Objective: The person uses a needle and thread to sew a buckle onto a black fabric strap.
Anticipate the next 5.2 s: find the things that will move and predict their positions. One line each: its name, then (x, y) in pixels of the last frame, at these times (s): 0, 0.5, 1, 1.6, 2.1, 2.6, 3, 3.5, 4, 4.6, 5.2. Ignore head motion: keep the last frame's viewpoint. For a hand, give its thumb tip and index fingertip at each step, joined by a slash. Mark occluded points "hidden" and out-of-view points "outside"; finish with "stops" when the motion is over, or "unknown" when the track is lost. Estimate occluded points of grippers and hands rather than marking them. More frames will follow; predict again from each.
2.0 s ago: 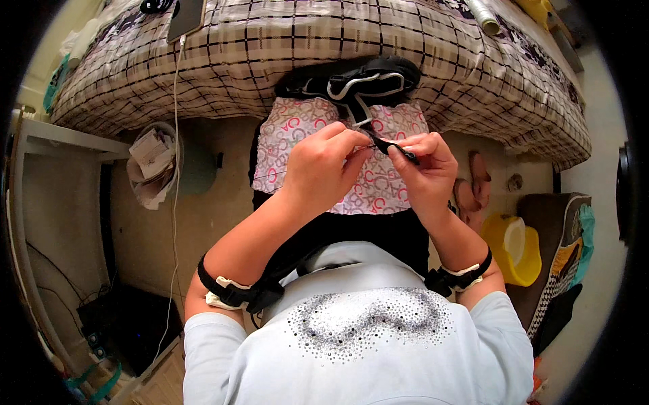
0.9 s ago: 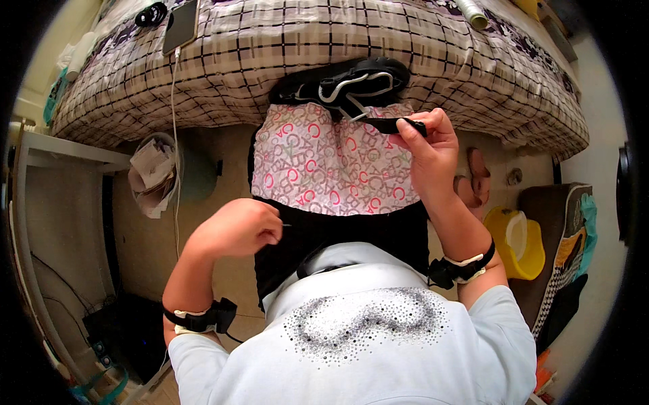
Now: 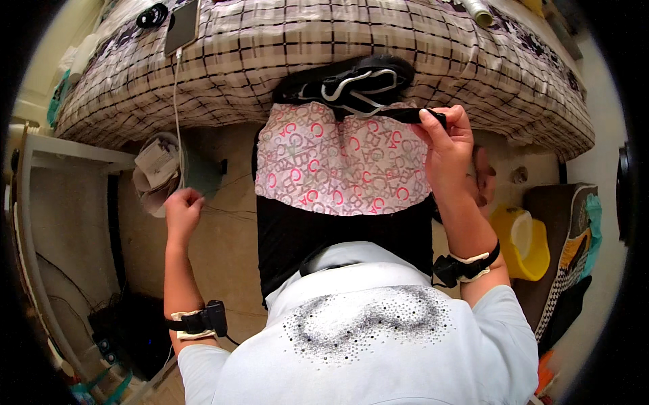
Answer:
black sandal with fabric strap: (347, 84) (346, 86) (347, 84) (352, 82) (354, 81) (353, 81) (356, 83) stops
sewing needle with black thread: (205, 206) (200, 163) (247, 163) (372, 167) (318, 187) (360, 155) (385, 136) (398, 134) (401, 134) (402, 140) (394, 154)
left hand: (200, 197)/(197, 198) (205, 175)/(204, 171) (327, 162)/(326, 145) (360, 168)/(358, 164) (321, 199)/(308, 186) (267, 147)/(272, 145) (358, 137)/(370, 134) (381, 141)/(395, 134) (382, 143)/(396, 134) (388, 146)/(391, 144) (388, 156)/(381, 155)
right hand: (426, 112)/(441, 123) (427, 112)/(440, 125) (408, 125)/(423, 130) (407, 127)/(425, 132) (398, 129)/(415, 133) (407, 132)/(424, 136) (414, 134)/(424, 140) (417, 139)/(426, 144) (416, 139)/(428, 144) (406, 155)/(423, 153) (403, 166)/(412, 163)

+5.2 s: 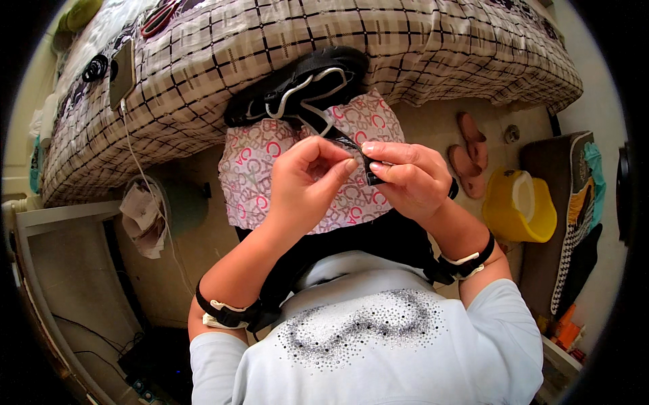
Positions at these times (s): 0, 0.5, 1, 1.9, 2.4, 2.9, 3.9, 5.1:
sewing needle with black thread: (358, 160) (355, 163) (351, 166) hidden hidden (320, 186) (302, 188) (231, 228)
pink letter-patterned cloth: (259, 170) (259, 170) (259, 170) (259, 170) (259, 170) (311, 166) (310, 170) (302, 183)
left hand: (351, 164)/(344, 164) (331, 172)/(329, 160) (342, 164)/(341, 159) (261, 183)/(270, 169) (178, 151)/(179, 150) (308, 194)/(316, 180) (308, 222)/(302, 210) (224, 250)/(230, 239)
right hand: (370, 173)/(378, 169) (366, 188)/(373, 187) (366, 198)/(371, 192) (370, 202)/(383, 204) (373, 204)/(386, 204) (370, 206)/(385, 210) (369, 205)/(382, 205) (370, 201)/(379, 201)

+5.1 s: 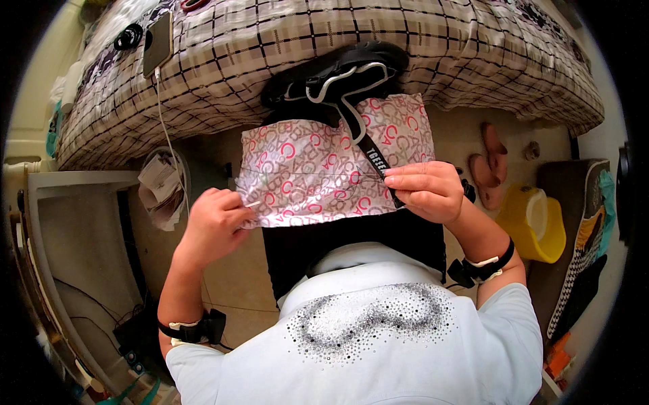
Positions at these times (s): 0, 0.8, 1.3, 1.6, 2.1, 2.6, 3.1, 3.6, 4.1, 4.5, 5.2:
sewing needle with black thread: (255, 206) hidden hidden hidden hidden (204, 114) (376, 175) (351, 174) (350, 167) (353, 169) (358, 166)
pink letter-patterned cloth: (333, 169) (335, 166) (335, 164) (336, 134) stops
left hand: (245, 227)/(253, 217) (269, 126)/(260, 120) (251, 129)/(244, 125) (329, 165)/(330, 153) (341, 160)/(345, 158) (231, 125)/(223, 119) (365, 181)/(370, 176) (328, 181)/(345, 174) (342, 183)/(357, 170) (343, 184)/(359, 173) unknown

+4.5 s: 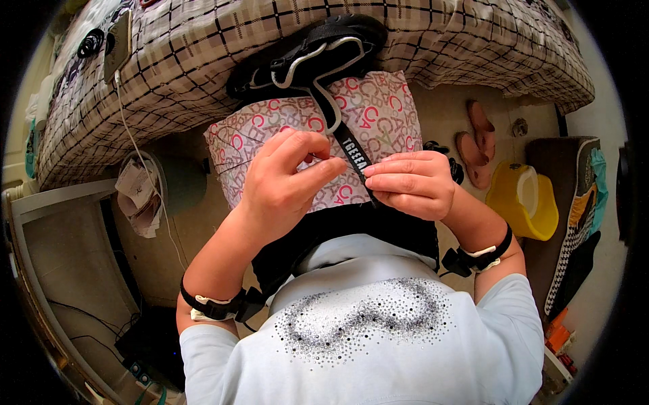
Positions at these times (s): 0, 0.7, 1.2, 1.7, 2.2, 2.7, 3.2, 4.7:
sewing needle with black thread: (331, 159) (336, 156) (340, 153) (356, 162) (351, 134) (237, 126) (104, 135) (376, 130)

